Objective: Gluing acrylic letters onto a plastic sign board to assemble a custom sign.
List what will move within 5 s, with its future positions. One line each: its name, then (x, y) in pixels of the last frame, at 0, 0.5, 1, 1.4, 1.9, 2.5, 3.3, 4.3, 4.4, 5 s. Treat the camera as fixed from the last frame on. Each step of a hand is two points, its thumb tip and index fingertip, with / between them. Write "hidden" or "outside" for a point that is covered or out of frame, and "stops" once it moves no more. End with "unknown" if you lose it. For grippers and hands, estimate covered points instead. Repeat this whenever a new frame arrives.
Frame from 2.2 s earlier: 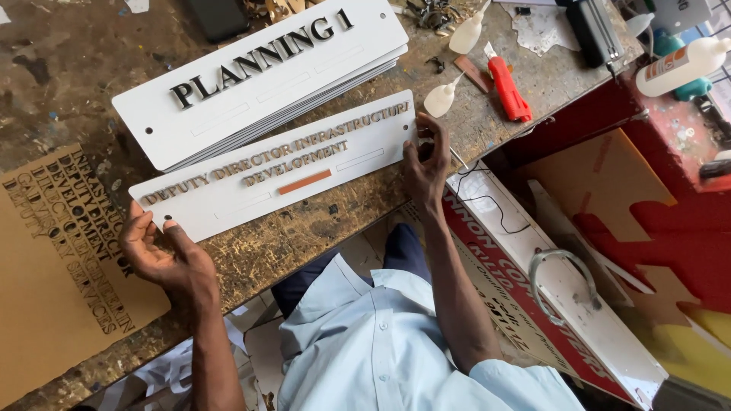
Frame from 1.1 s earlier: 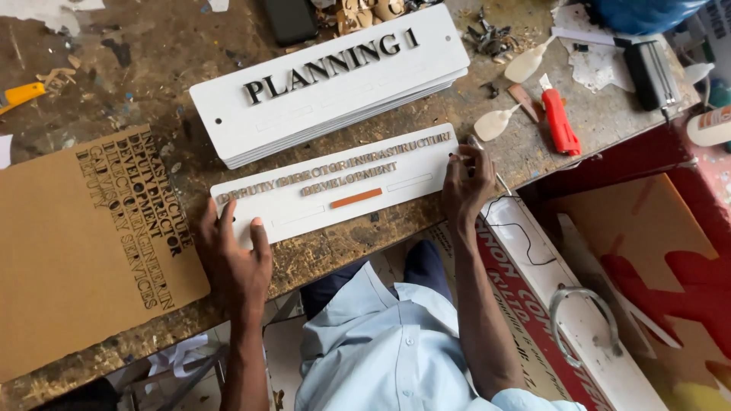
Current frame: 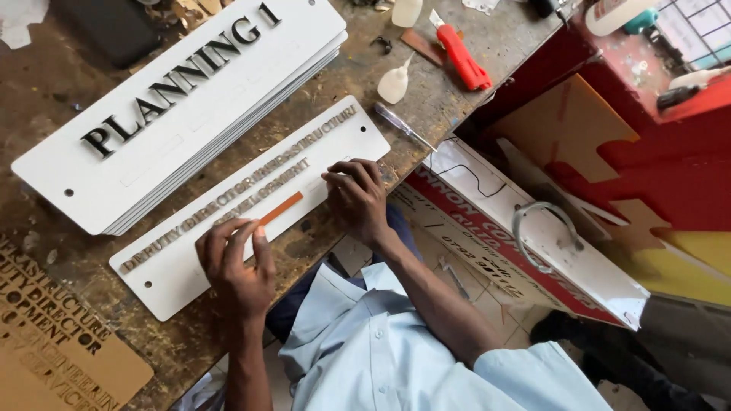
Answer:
small translucent glue bottle: (393, 85) (393, 85) (433, 65) (436, 74) (414, 77) (377, 137) (378, 154) (318, 99) (306, 95) (318, 84)
orange acrylic strip: (421, 49) (421, 49) (421, 49) (419, 60) (355, 89) (341, 149) (350, 155) (202, 97) (200, 98) (155, 87)
orange acrylic strip: (425, 45) (425, 45) (425, 45) (423, 53) (361, 80) (324, 138) (344, 136) hidden hidden hidden
left hand: (257, 229)/(258, 222) (359, 141)/(363, 135) (414, 31)/(437, 15) (415, 60)/(418, 36) (371, 88)/(363, 78) (329, 148)/(326, 142) (338, 177)/(342, 159) (176, 113)/(150, 85) (173, 115)/(151, 91) (138, 107)/(118, 95)
right hand: (331, 179)/(322, 173) (409, 124)/(417, 108) (424, 61)/(433, 59) (422, 71)/(438, 65) (401, 74)/(414, 68) (366, 142)/(364, 133) (370, 155)/(363, 151) (314, 101)/(325, 92) (308, 91)/(306, 84) (324, 83)/(325, 82)

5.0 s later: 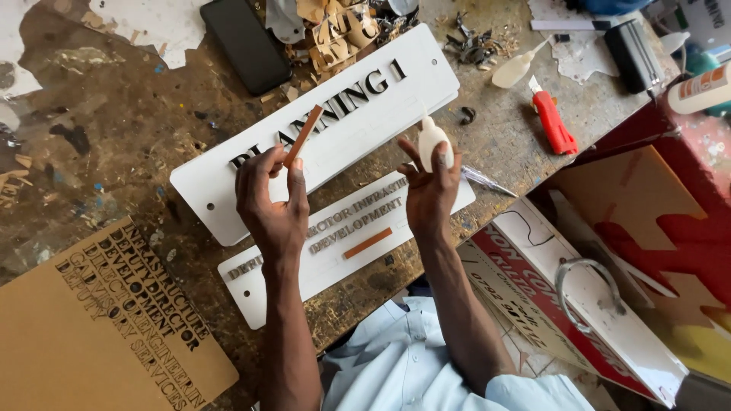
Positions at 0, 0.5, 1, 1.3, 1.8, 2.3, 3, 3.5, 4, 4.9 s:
small translucent glue bottle: (434, 146) (435, 152) (476, 159) (442, 166) (387, 164) (379, 166) (376, 167) (386, 164) (402, 155) (390, 164)
orange acrylic strip: (303, 136) (382, 146) (397, 168) (309, 109) (322, 127) (321, 129) (328, 134) stops
left hand: (295, 157)/(285, 147) (363, 160)/(358, 146) (374, 181)/(371, 169) (303, 139)/(286, 129) (309, 147)/(295, 134) (308, 149)/(296, 136) (315, 152)/(305, 137) stops
right hand: (442, 148)/(437, 144) (456, 148)/(428, 135) (495, 160)/(470, 145) (434, 166)/(441, 154) (368, 167)/(382, 152) (360, 167)/(376, 155) (357, 167)/(372, 155) (368, 164)/(384, 153) (382, 153)/(398, 144) (373, 163)/(388, 151)

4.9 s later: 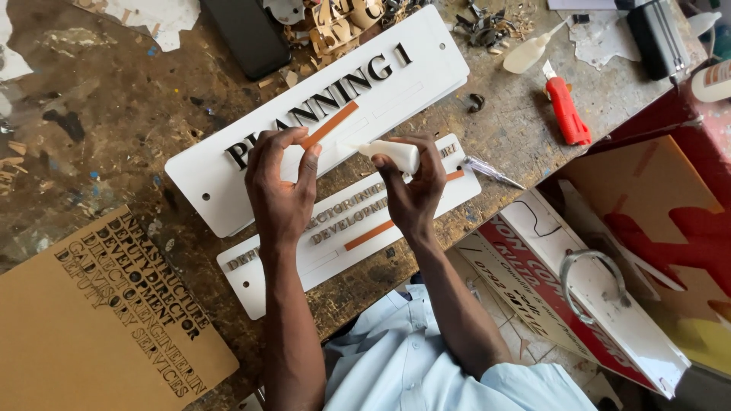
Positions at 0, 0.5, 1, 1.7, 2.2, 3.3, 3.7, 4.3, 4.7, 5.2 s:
small translucent glue bottle: (393, 155) (425, 138) (469, 126) (482, 118) stops
orange acrylic strip: (329, 126) (325, 125) (335, 133) (345, 137) (339, 131) (344, 136) stops
left hand: (316, 143)/(307, 129) (310, 145)/(302, 130) (322, 151)/(315, 136) (329, 155)/(327, 142) (326, 149)/(321, 131) (321, 159)/(324, 142) stops
right hand: (375, 155)/(391, 142) (414, 135)/(423, 127) (458, 134)/(478, 113) (430, 136)/(430, 127) (367, 119)/(365, 112) (371, 122)/(364, 117) (374, 122)/(367, 117) stops

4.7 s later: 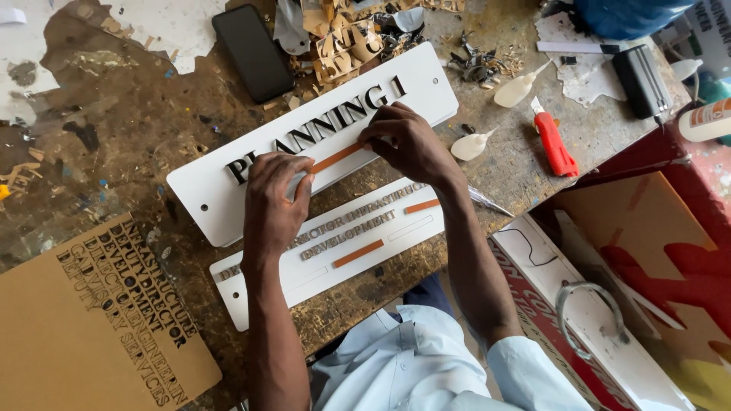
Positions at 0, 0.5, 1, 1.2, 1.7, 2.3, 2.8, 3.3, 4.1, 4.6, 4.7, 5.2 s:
left hand: (307, 175)/(310, 162) (308, 177)/(310, 163) (307, 176)/(305, 163) (308, 175)/(305, 163) (309, 175)/(307, 169) (308, 177)/(305, 168) (304, 186)/(306, 168) (324, 191)/(317, 167) (302, 197)/(292, 166) (301, 195)/(292, 168) (300, 195)/(294, 169) (301, 198)/(296, 176)
right hand: (369, 147)/(360, 142) (370, 146)/(362, 140) (371, 145)/(364, 135) (365, 148)/(358, 137) (366, 148)/(358, 140) (366, 148)/(357, 139) (389, 168)/(387, 130) (422, 185)/(420, 180) (364, 172)/(367, 138) (372, 164)/(383, 134) (387, 169)/(394, 145) (376, 169)/(376, 144)

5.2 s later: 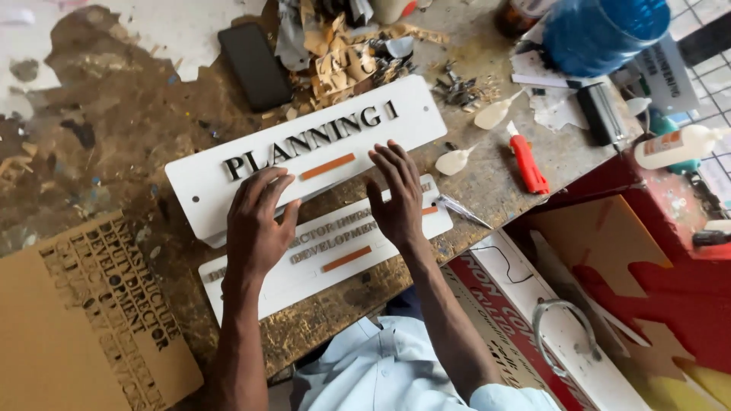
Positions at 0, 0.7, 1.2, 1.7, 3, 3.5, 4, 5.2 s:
white "Planning 1" sign: (307, 156) (307, 156) (307, 156) (307, 156) (317, 147) (323, 154) (340, 210) (340, 234)
left hand: (295, 200)/(292, 177) (295, 199)/(298, 180) (293, 199)/(296, 182) (293, 199)/(296, 184) (293, 195)/(292, 182) (289, 207)/(288, 194) (311, 274)/(309, 255) (328, 312)/(296, 236)
right hand: (367, 176)/(369, 152) (341, 181)/(332, 160) (339, 180)/(330, 165) (351, 180)/(351, 160) (378, 173)/(381, 155) (384, 165)/(392, 153) (407, 226)/(416, 197) (420, 222)/(419, 213)

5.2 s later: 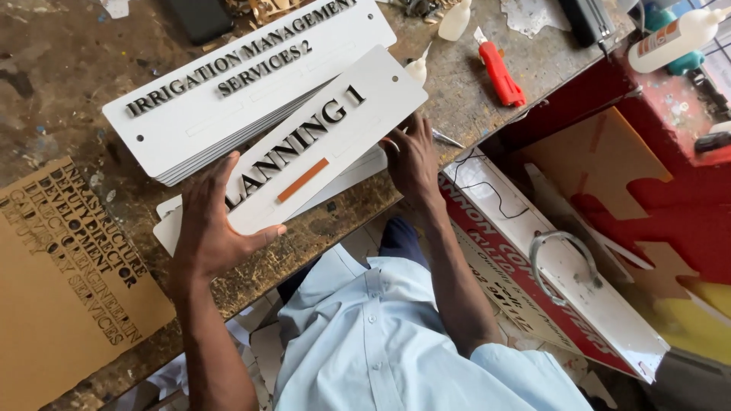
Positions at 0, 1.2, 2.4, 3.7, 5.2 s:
white "Planning 1" sign: (291, 158) (290, 168) stops
orange acrylic strip: hidden (419, 121) (313, 176) (338, 173) (318, 116)
clear-handled tester screwdriver: (444, 139) (438, 107) (436, 119) stops
left hand: (280, 233)/(233, 154) (277, 228)/(257, 155) (293, 186)/(278, 148) (330, 183)/(336, 173) (271, 115)/(222, 20)
right hand: (379, 141)/(378, 133) (428, 132)/(424, 126) (342, 178)/(331, 176) (342, 172)/(345, 157) (316, 110)/(318, 95)

